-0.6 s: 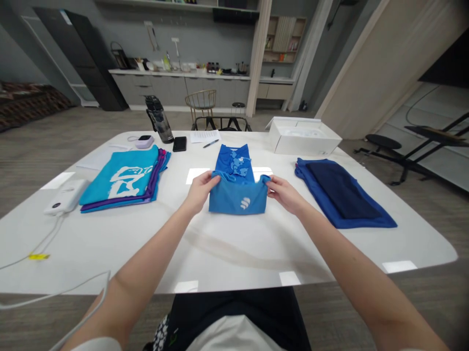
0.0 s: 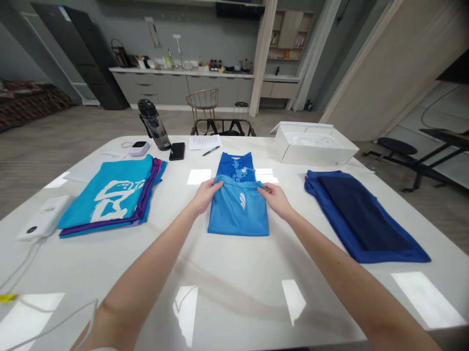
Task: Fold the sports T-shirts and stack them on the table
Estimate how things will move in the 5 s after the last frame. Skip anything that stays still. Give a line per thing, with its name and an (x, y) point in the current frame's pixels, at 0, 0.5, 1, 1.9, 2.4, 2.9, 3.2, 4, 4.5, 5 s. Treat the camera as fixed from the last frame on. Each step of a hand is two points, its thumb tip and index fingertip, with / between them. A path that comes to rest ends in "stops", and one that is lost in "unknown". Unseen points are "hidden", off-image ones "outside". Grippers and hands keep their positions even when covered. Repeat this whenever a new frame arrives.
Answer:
blue sports T-shirt with white and yellow logos: (239, 200) (238, 177) (237, 179) (236, 177) (236, 181) (238, 185) (238, 189) (235, 209) stops
left hand: (225, 182)/(226, 181) (225, 145)/(230, 148) (224, 152)/(223, 148) (234, 175)/(231, 168) (234, 196)/(229, 185) (217, 212)/(224, 203) (214, 213)/(220, 211) (213, 223)/(212, 212) unknown
right hand: (256, 187)/(257, 190) (255, 152)/(255, 156) (250, 152)/(250, 153) (238, 173)/(241, 165) (241, 191)/(242, 182) (256, 212)/(251, 205) (260, 214)/(254, 214) (259, 223)/(259, 216) (247, 179)/(252, 180) (246, 178)/(248, 178)

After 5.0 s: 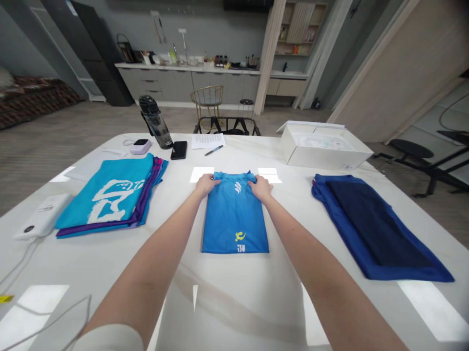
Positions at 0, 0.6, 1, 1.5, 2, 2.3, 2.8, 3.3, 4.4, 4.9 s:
blue sports T-shirt with white and yellow logos: (235, 213) (235, 211) (235, 212) (237, 205) (257, 202) (346, 231) outside (450, 258) (374, 226) (369, 220)
left hand: (221, 180)/(217, 180) (225, 185)/(218, 177) (227, 179)/(219, 175) (229, 172)/(227, 170) (244, 170)/(247, 161) (331, 182)/(332, 170) outside (445, 207)/(427, 200) (337, 219)/(342, 212) (259, 215)/(265, 211)
right hand: (250, 181)/(252, 180) (255, 189)/(254, 184) (249, 179)/(251, 179) (251, 173)/(250, 171) (289, 173)/(285, 168) (415, 195)/(396, 183) outside outside (358, 204)/(356, 194) (264, 214)/(260, 209)

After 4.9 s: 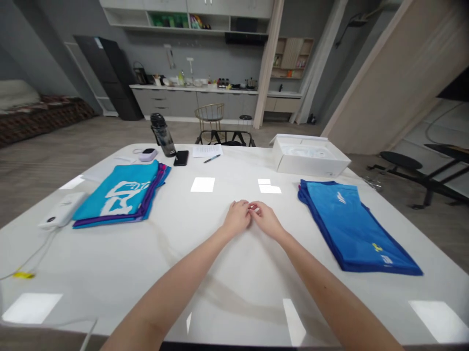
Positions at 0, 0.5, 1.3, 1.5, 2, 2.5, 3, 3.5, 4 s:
turquoise sports T-shirt with white print: (121, 191) (100, 190) (105, 186) (115, 182) (234, 211) (231, 229) (224, 227) (225, 225) (227, 225)
left hand: (247, 213)/(253, 210) (126, 184)/(125, 177) (129, 169)/(134, 171) (169, 173)/(173, 173) (249, 224)/(249, 227) (234, 202)/(231, 191) (213, 196)/(206, 186) (232, 205)/(239, 195) (229, 206)/(226, 201)
right hand: (251, 210)/(248, 206) (169, 212)/(168, 213) (184, 210)/(184, 210) (199, 206)/(199, 205) (254, 217)/(251, 212) (237, 256)/(245, 261) (236, 233)/(238, 235) (236, 197)/(238, 203) (233, 203)/(234, 201)

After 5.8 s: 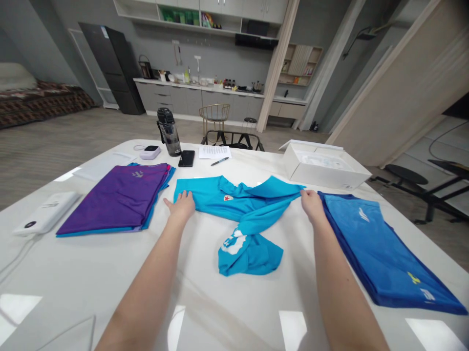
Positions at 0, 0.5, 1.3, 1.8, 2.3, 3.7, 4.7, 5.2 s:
turquoise sports T-shirt with white print: (243, 214) (245, 212) (244, 207) (243, 204) (242, 201) (247, 220) (253, 239) (251, 246)
left hand: (189, 202)/(193, 192) (207, 200)/(213, 192) (232, 173)/(227, 168) (232, 186)/(229, 180) (231, 188)/(229, 182) (225, 260)/(234, 251) (237, 290)/(241, 286) (263, 350)/(264, 320)
right hand: (301, 191)/(297, 197) (285, 199)/(279, 193) (262, 184)/(267, 179) (261, 182)/(267, 176) (246, 206)/(244, 199) (273, 277)/(270, 273) (291, 286)/(296, 300) (298, 319)/(295, 291)

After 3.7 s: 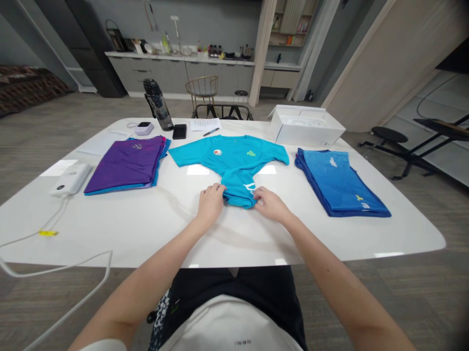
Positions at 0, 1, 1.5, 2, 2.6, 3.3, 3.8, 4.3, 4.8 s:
turquoise sports T-shirt with white print: (234, 168) (237, 175) (238, 183) (238, 188) (238, 192) (237, 194) (237, 196) (236, 198) (236, 191)
left hand: (219, 196)/(226, 191) (228, 208)/(231, 205) (246, 238)/(248, 223) (179, 221)/(166, 211) (218, 234)/(215, 212) (230, 178)/(223, 169) (205, 155)/(198, 153) (197, 145)/(193, 142) (189, 139)/(186, 142)
right hand: (255, 204)/(254, 202) (264, 199)/(269, 209) (270, 222)/(270, 208) (298, 231)/(290, 232) (274, 233)/(278, 213) (245, 180)/(248, 171) (271, 154)/(275, 152) (279, 146)/(285, 148) (277, 144)/(278, 142)

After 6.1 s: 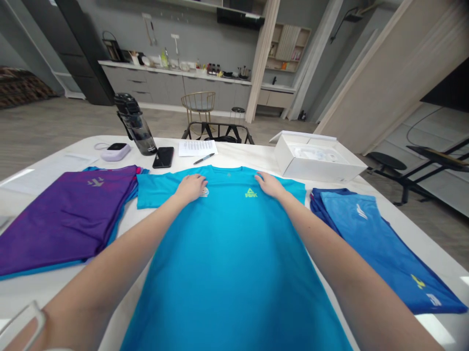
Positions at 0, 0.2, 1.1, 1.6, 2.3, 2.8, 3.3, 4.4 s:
turquoise sports T-shirt with white print: (231, 244) (227, 242) (231, 241) (238, 242) (241, 234) (242, 232) (218, 227) (216, 242)
left hand: (205, 181)/(205, 178) (214, 178)/(209, 173) (224, 190)/(218, 179) (236, 174)/(235, 172) (245, 167)/(246, 165) (245, 165)/(245, 164) unknown
right hand: (258, 177)/(257, 173) (243, 176)/(247, 172) (246, 175)/(249, 169) (297, 184)/(297, 185) (303, 181)/(304, 182) (304, 176)/(305, 179) (231, 147)/(228, 152) (245, 163)/(245, 159)

